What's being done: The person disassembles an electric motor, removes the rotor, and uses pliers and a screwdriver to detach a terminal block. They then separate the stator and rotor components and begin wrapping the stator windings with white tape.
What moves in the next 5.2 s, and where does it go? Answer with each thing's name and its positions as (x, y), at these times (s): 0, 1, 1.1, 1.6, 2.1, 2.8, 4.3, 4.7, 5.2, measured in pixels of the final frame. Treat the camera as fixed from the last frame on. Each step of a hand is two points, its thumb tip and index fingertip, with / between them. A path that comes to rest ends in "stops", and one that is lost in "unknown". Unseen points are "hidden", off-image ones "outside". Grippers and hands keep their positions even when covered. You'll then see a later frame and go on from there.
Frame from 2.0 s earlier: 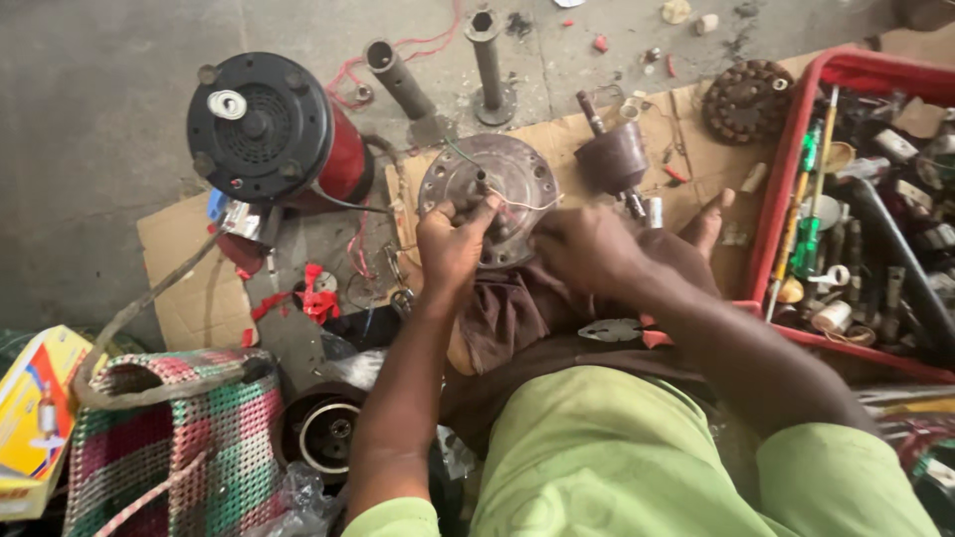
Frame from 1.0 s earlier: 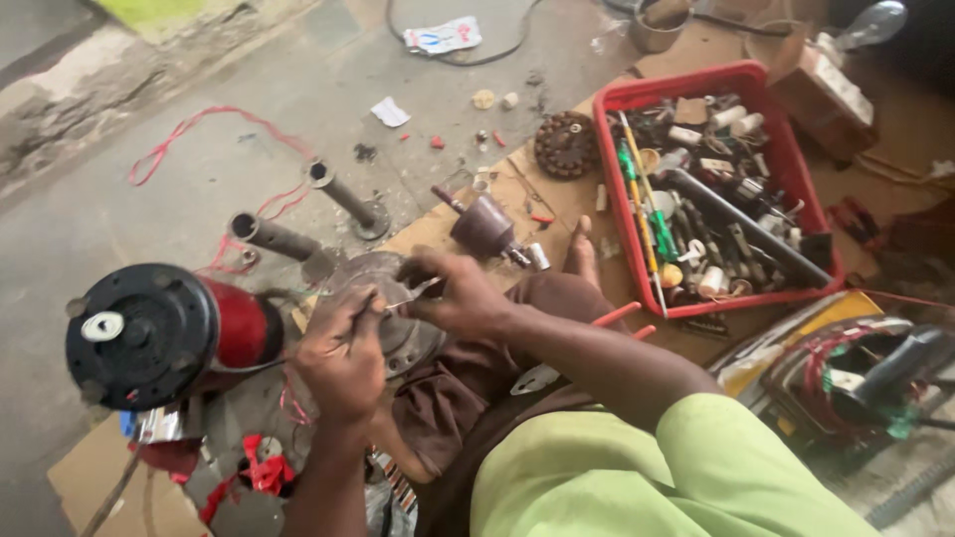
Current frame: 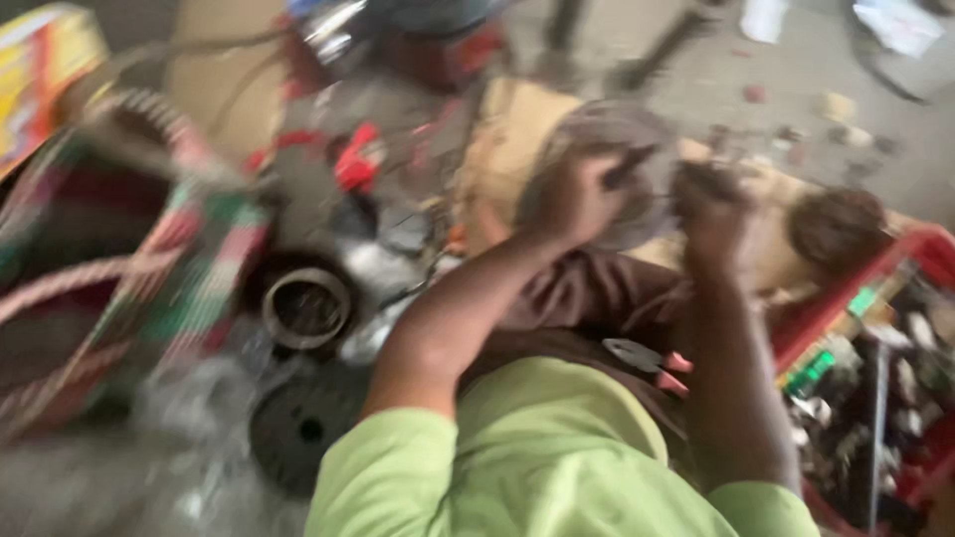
left hand: (643, 177)/(651, 147) (619, 182)/(627, 156) (619, 181)/(628, 153) (617, 183)/(619, 160) (623, 148)/(628, 134) (635, 111)/(636, 110) (581, 148)/(582, 137) (583, 140)/(586, 145) (593, 144)/(594, 137)
right hand: (684, 190)/(682, 170) (630, 189)/(634, 178) (631, 179)/(639, 166) (619, 172)/(628, 163) (618, 170)/(634, 159) (611, 160)/(606, 158) (581, 236)/(582, 237) (589, 305)/(585, 312) (632, 175)/(618, 165)

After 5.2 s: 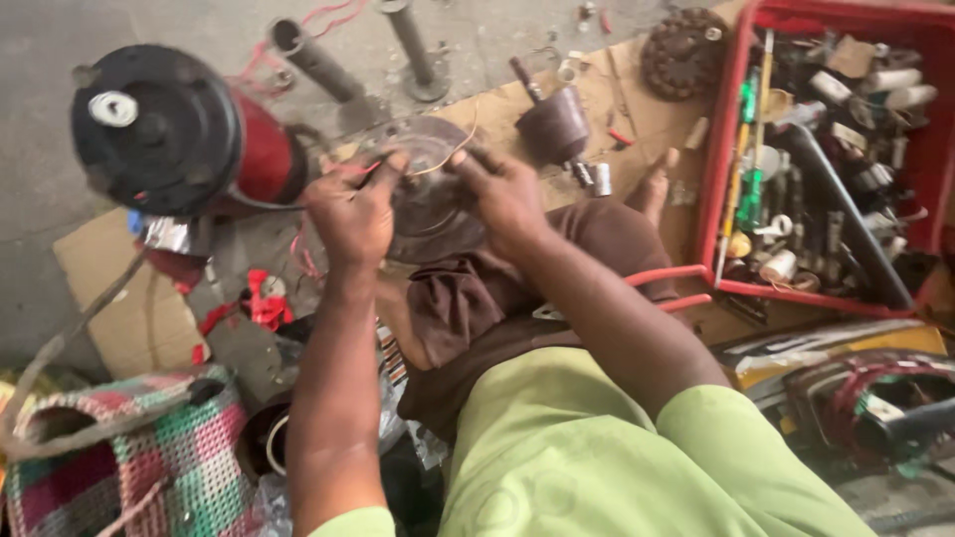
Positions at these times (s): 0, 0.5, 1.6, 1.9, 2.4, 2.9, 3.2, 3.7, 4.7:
left hand: (398, 159)/(396, 152) (413, 149)/(408, 140) (387, 159)/(377, 161) (382, 165)/(383, 159) (384, 178)/(378, 163) (418, 163)/(414, 146) (403, 160)/(408, 148) (405, 161)/(401, 145) (367, 138)/(367, 133)
right hand: (457, 154)/(446, 151) (457, 164)/(451, 157) (405, 174)/(404, 162) (405, 183)/(420, 176) (400, 171)/(398, 160) (440, 175)/(436, 168) (432, 173)/(422, 160) (412, 169)/(400, 155) (408, 164)/(401, 156)

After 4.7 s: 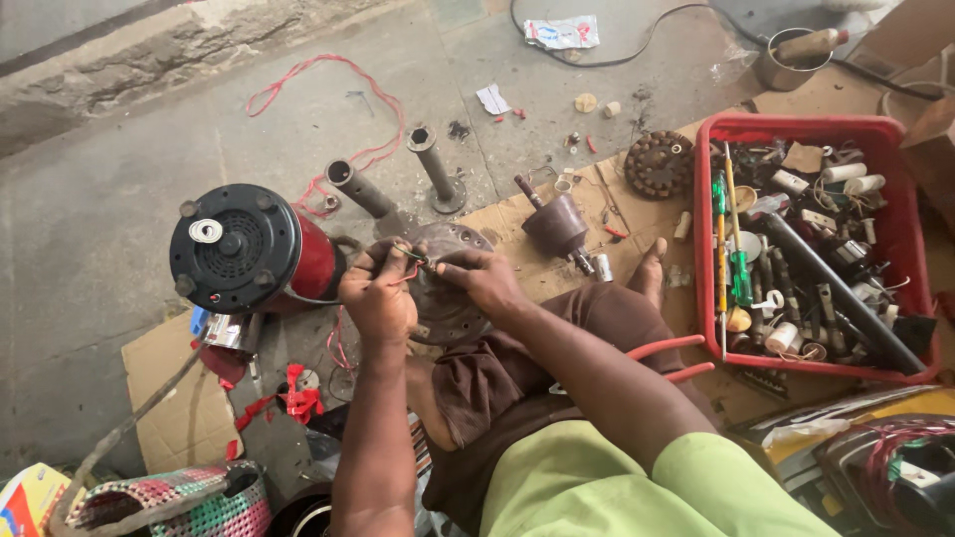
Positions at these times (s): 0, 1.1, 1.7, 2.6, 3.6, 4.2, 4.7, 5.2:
round metal motor cover: (446, 283) (446, 283) (449, 279) (430, 202) (480, 394) stops
left hand: (400, 246)/(400, 242) (392, 240)/(392, 234) (411, 247)/(398, 268) (289, 225)/(288, 229) (460, 334)/(441, 316) (481, 322)/(458, 298) (475, 312)/(458, 296) (473, 311)/(458, 298)
right hand: (433, 265)/(427, 260) (433, 283)/(415, 270) (494, 248)/(500, 243) (531, 134)/(527, 125) (524, 312)/(510, 299) (506, 309)/(479, 284) (497, 306)/(474, 293) (499, 310)/(473, 293)

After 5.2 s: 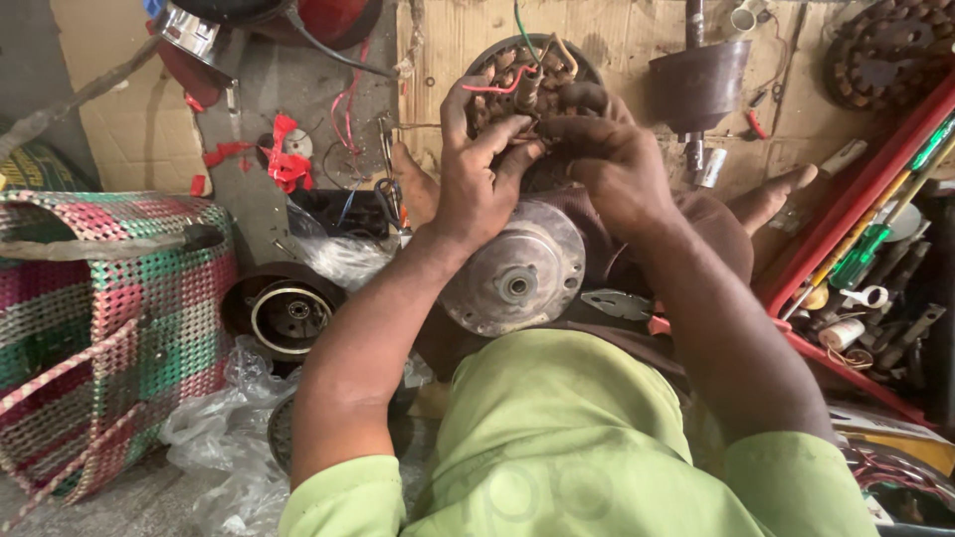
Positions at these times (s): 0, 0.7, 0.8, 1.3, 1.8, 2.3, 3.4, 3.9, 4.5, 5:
copper-wound stator with shaft and lead wires: (530, 98) (531, 98) (532, 97) (533, 98) (537, 102) (562, 79) (539, 88) (536, 89) (528, 95) (528, 96)
left hand: (538, 150)/(527, 124) (549, 148)/(531, 121) (546, 149)/(528, 122) (548, 150)/(517, 110) (538, 143)/(510, 83) (560, 104)/(522, 59) (552, 129)/(541, 103) (546, 125)/(543, 98) (537, 145)/(531, 111) (535, 144)/(532, 106)
right hand: (569, 164)/(548, 126) (554, 131)/(548, 105) (552, 129)/(547, 103) (562, 129)/(550, 107) (552, 108)/(570, 81) (597, 66)/(632, 19) (577, 108)/(562, 85) (564, 118)/(558, 90) (559, 133)/(546, 109) (557, 132)/(546, 98)

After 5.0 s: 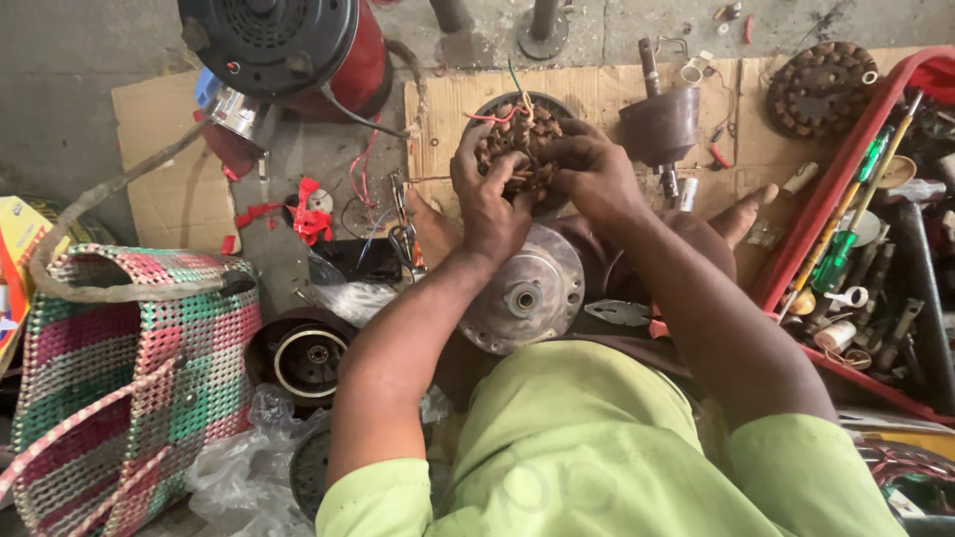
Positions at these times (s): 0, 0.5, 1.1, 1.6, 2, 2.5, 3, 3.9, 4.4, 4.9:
left hand: (529, 188)/(523, 155) (527, 184)/(526, 153) (535, 191)/(519, 148) (519, 173)/(524, 148) (519, 168)/(526, 146) (493, 170)/(507, 141) (523, 161)/(525, 141) (533, 168)/(530, 152) (531, 165)/(527, 150) (370, 185)/(364, 176)
right hand: (547, 175)/(535, 148) (539, 171)/(533, 150) (545, 169)/(532, 137) (532, 182)/(521, 146) (536, 178)/(518, 146) (548, 174)/(540, 151) (557, 168)/(546, 144) (559, 168)/(550, 133) (612, 170)/(610, 145) (651, 184)/(653, 172)

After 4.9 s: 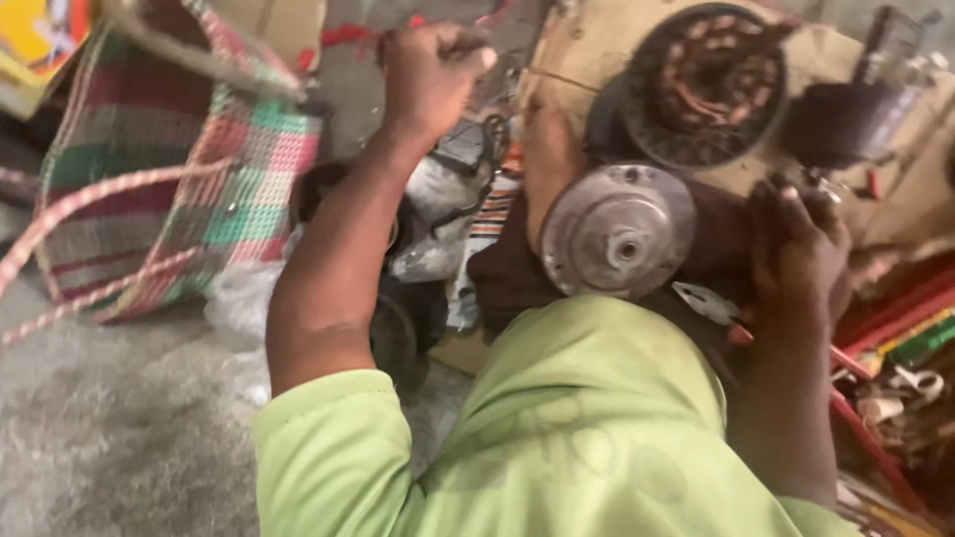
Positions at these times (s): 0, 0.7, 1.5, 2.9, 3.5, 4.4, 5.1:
small clear plastic bag with white tape: (440, 201) (440, 201) (440, 201) (449, 216) (446, 196) (460, 193) (451, 202)
left hand: (493, 57)/(491, 43) (446, 212)/(443, 204) (469, 194)/(462, 173) (462, 238)/(457, 230) (474, 205)/(467, 179) (466, 185)/(436, 204) (446, 192)/(428, 203)
right hand: (785, 187)/(795, 175) (829, 193)/(834, 180) (832, 187)/(842, 172) (834, 190)/(850, 173) (836, 177)/(847, 165) (779, 198)/(786, 185) (757, 201)/(765, 189)

